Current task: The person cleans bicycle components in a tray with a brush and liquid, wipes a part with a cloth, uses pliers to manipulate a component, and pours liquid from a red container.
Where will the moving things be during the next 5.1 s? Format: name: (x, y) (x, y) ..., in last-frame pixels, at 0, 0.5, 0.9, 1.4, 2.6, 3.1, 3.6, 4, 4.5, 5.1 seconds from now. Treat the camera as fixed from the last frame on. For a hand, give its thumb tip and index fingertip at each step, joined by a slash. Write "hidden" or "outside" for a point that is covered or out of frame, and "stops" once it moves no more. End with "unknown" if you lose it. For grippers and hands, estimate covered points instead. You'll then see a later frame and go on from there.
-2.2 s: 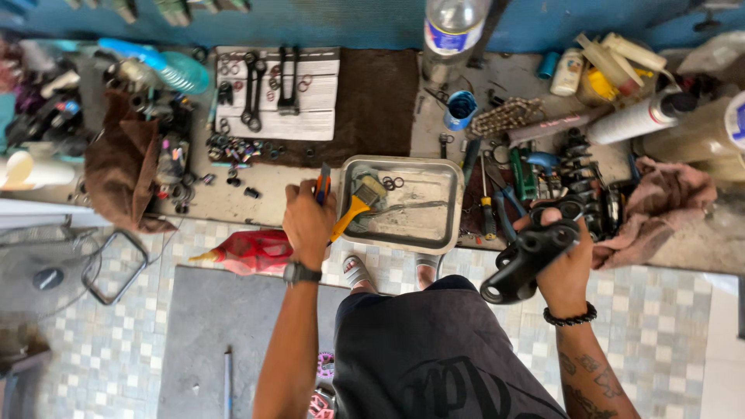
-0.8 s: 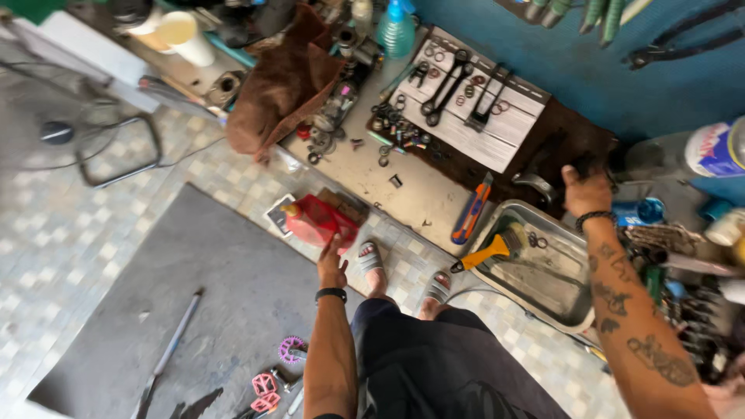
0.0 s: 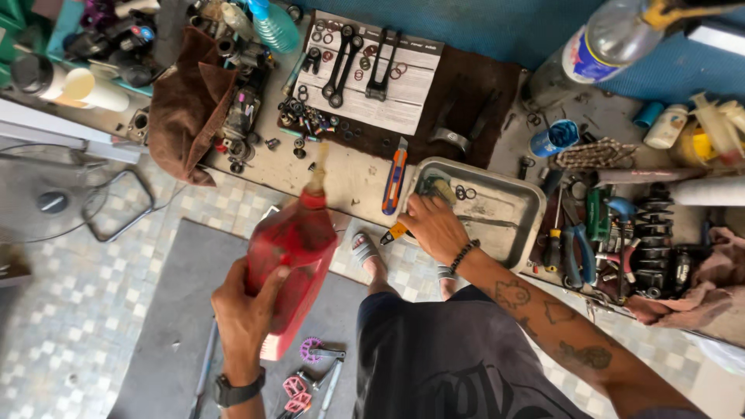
red plastic container with spout: (289, 265) (381, 279) (387, 271) (370, 262) (372, 257) (370, 260) (381, 259) (298, 273) (275, 239) (290, 232)
yellow-handled paintbrush: (410, 219) (454, 234) (452, 235) (442, 241) (442, 242) (441, 241) (465, 238) (478, 251) (480, 246) (452, 201)
left hand: (283, 268)/(260, 266) (415, 249)/(381, 244) (444, 246)/(398, 241) (455, 243)/(408, 230) (460, 243)/(416, 228) (455, 245)/(411, 233) (421, 259)/(387, 239) (267, 289)/(266, 273) (271, 249)/(279, 249) (296, 243)/(303, 246)
right hand: (413, 229)/(401, 218) (473, 255)/(472, 238) (473, 262)/(474, 245) (461, 269)/(461, 250) (462, 270)/(462, 250) (463, 269)/(463, 250) (487, 260)/(489, 239) (490, 269)/(496, 251) (479, 264)/(483, 251) (439, 210)/(445, 196)

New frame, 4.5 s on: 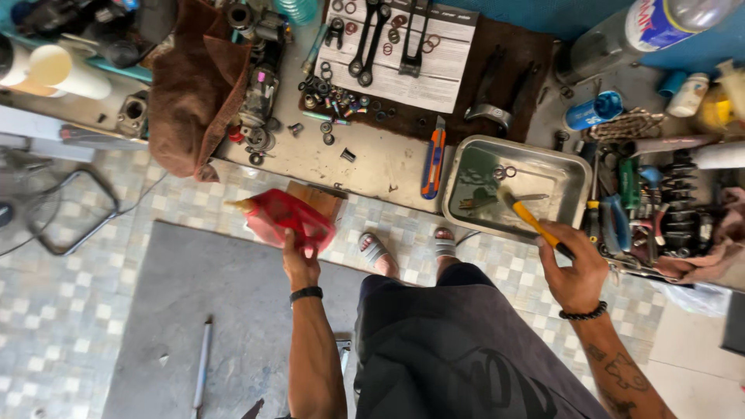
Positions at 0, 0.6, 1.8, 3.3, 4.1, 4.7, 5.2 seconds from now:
black bicycle suspension yoke: (498, 93) (498, 93) (498, 93) (498, 93) (514, 101) (638, 129) (691, 169)
red plastic container with spout: (287, 221) (305, 213) (291, 216) stops
yellow-handled paintbrush: (530, 219) (507, 175) (489, 204) (485, 215) (488, 213) (469, 156) (462, 155)
left hand: (286, 232)/(292, 231) (308, 224)/(313, 227) (501, 226)/(501, 191) (514, 224)/(499, 220) (509, 227)/(492, 220) (468, 140)/(453, 144) (540, 182)/(547, 165)
right hand: (541, 236)/(549, 224) (506, 184)/(514, 170) (505, 232)/(512, 205) (519, 136)/(526, 115) (511, 83)/(495, 87) (648, 130)/(656, 90) (704, 181)/(713, 144)

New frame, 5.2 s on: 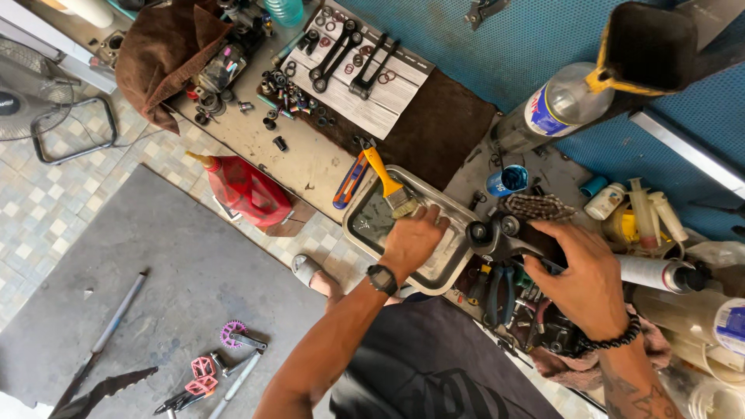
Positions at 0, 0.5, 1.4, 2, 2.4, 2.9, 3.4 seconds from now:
black bicycle suspension yoke: (514, 240) (518, 235) (383, 241) (376, 257) (374, 260) (369, 246) (373, 204)
small gray toothbrush: hidden hidden (368, 272) (344, 272) (341, 276) hidden hidden
left hand: (430, 228)/(442, 215) (440, 230)/(444, 217) (361, 277)/(359, 272) (336, 295)/(332, 284) (324, 301)/(322, 290) (320, 268)/(331, 255) (317, 232)/(325, 230)
right hand: (527, 257)/(536, 222) (531, 251)/(540, 218) (389, 252)/(379, 221) (391, 260)/(362, 252) (393, 259)/(363, 261) (366, 247)/(364, 220) (358, 225)/(380, 193)

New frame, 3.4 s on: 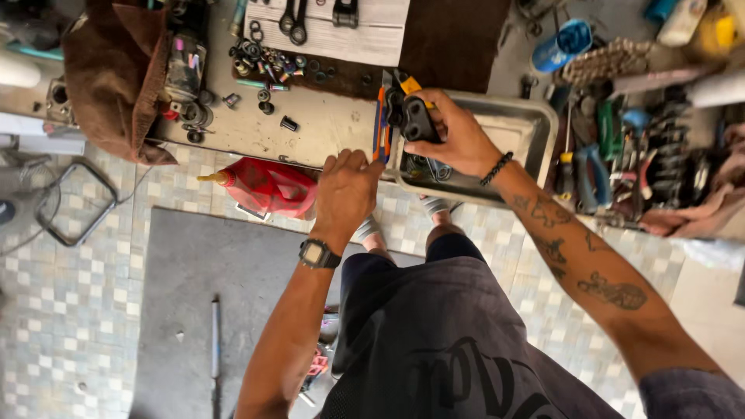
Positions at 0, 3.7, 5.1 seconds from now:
black bicycle suspension yoke: (414, 116) (443, 145) (434, 136)
small gray toothbrush: hidden (416, 139) (415, 156)
left hand: (370, 178)/(378, 172) (405, 133)/(412, 127) (401, 143)/(409, 136)
right hand: (410, 148)/(416, 99) (432, 131)/(446, 123) (420, 137)/(438, 115)

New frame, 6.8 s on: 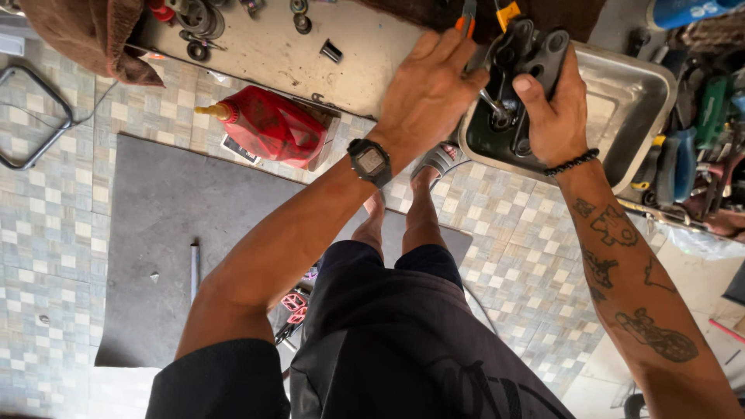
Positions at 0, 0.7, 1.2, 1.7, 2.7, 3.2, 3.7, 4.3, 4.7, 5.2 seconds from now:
black bicycle suspension yoke: (527, 81) (525, 77) (529, 75) (531, 70) (531, 88) (583, 83) (604, 67) (612, 71) (611, 71) (618, 56)
small gray toothbrush: (489, 100) (481, 108) (485, 99) (482, 127) (475, 188) (548, 204) (569, 191) (559, 180) (565, 189) (523, 187)
left hand: (466, 92)/(475, 82) (459, 84)/(471, 75) (470, 79)/(479, 75) (482, 79)/(491, 72) (482, 209)/(472, 198) (557, 226)/(543, 213) (588, 217)/(563, 202) (584, 213)/(557, 194) (589, 215)/(562, 199) (546, 208)/(523, 192)
right hand: (519, 80)/(532, 50) (515, 77)/(530, 48) (519, 75)/(533, 43) (521, 71)/(535, 40) (534, 58)/(532, 42) (606, 47)/(598, 2) (641, 32)/outside (655, 31)/(639, 2) (655, 24)/(632, 9) (655, 12)/outside

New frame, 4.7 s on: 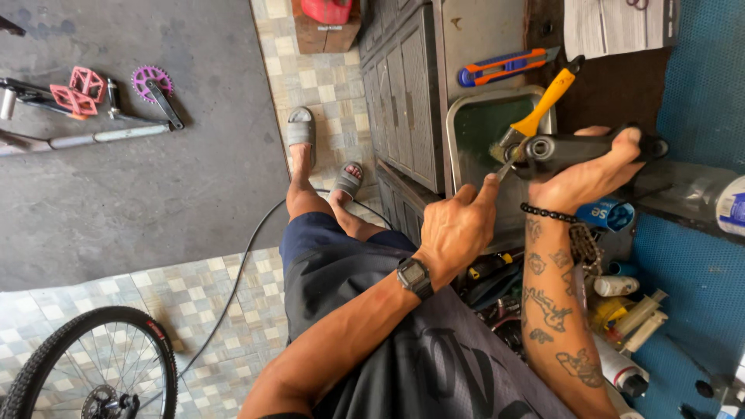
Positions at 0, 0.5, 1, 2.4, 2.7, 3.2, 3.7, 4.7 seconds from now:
black bicycle suspension yoke: (584, 150) (594, 148) (598, 146) (582, 144) (585, 141) (576, 137) stops
small gray toothbrush: (504, 169) (477, 152) (496, 174) (500, 174) (461, 136) (498, 172) (494, 169) (497, 174)
left hand: (489, 206)/(494, 175) (468, 183)/(470, 158) (483, 208)/(489, 177) (484, 208)/(490, 177) (451, 168)/(454, 141) (475, 197)/(483, 171) (475, 201)/(481, 173) (471, 199)/(479, 176)
right hand: (640, 131)/(628, 127) (643, 128)/(632, 126) (640, 126)/(635, 121) (634, 123)/(639, 113) (632, 120)/(644, 113) (621, 116)/(637, 108) stops

